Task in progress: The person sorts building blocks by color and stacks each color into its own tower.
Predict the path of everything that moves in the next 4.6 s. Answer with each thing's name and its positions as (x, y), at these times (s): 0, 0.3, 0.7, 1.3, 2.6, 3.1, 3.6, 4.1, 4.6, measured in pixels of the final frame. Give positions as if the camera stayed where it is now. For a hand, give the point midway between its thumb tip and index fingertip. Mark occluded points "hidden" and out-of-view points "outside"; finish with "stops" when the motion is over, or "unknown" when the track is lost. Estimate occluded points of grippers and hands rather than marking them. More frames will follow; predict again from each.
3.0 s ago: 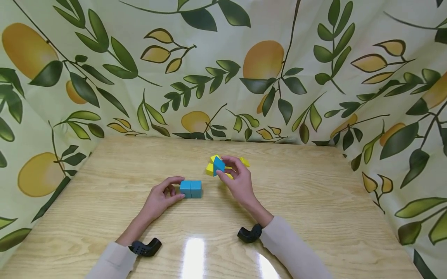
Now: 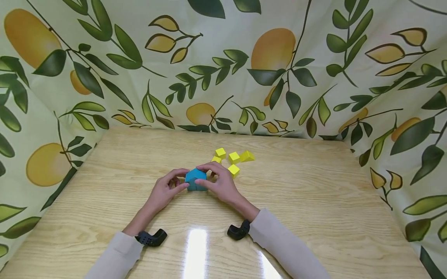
left hand: (189, 179) (189, 179) (189, 179) (190, 180) (211, 185) (240, 188) (237, 181) (234, 178) (232, 176)
right hand: (197, 175) (197, 175) (197, 175) (197, 175) (240, 166) (244, 169) (239, 170) (236, 171) (238, 173)

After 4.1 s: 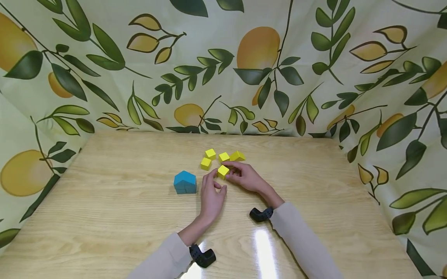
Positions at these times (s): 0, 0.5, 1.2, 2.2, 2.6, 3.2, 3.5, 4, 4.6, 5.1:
yellow cube: (223, 172) (223, 174) (225, 185) (222, 185) stops
yellow cube: (224, 157) (224, 157) (224, 157) (224, 157) (225, 158) (224, 162) (226, 163) (233, 172) (232, 183) (231, 184)
right hand: (226, 172) (228, 174) (228, 187) (233, 160) (227, 158) (226, 163) (228, 164) (236, 173) (234, 183) (234, 185)

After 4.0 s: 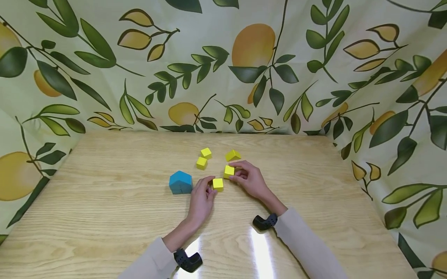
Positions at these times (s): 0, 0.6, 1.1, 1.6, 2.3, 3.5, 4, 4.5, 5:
yellow cube: (229, 171) (229, 182) stops
yellow cube: (206, 153) (206, 153) (206, 153) (206, 153) (206, 153) (206, 153) (207, 154) (209, 153) (216, 155)
right hand: (232, 172) (230, 183) (230, 184) (230, 184) (233, 172) (209, 152) (209, 155) (212, 154) (218, 155)

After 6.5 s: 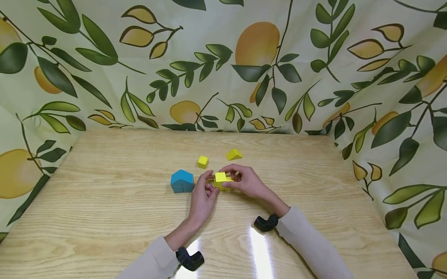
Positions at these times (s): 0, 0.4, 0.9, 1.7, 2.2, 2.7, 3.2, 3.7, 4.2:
right hand: (223, 180) (222, 180) (223, 179) (229, 182) (231, 179) (225, 162) (208, 162) stops

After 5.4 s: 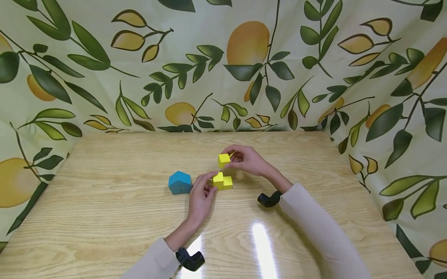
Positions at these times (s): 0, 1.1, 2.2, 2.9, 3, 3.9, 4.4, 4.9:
yellow cube: (224, 160) (229, 176) stops
right hand: (226, 162) (231, 179) (230, 180) (244, 157) (243, 156) (235, 153) (236, 155) (238, 155)

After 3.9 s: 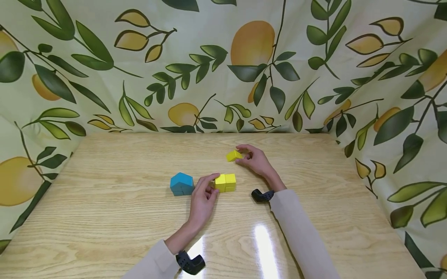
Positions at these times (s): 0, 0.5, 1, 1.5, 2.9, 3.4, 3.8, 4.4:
yellow triangular block: (234, 156) (235, 157) (236, 158) (234, 163) (225, 177) stops
right hand: (238, 154) (239, 156) (241, 157) (240, 163) (229, 178) stops

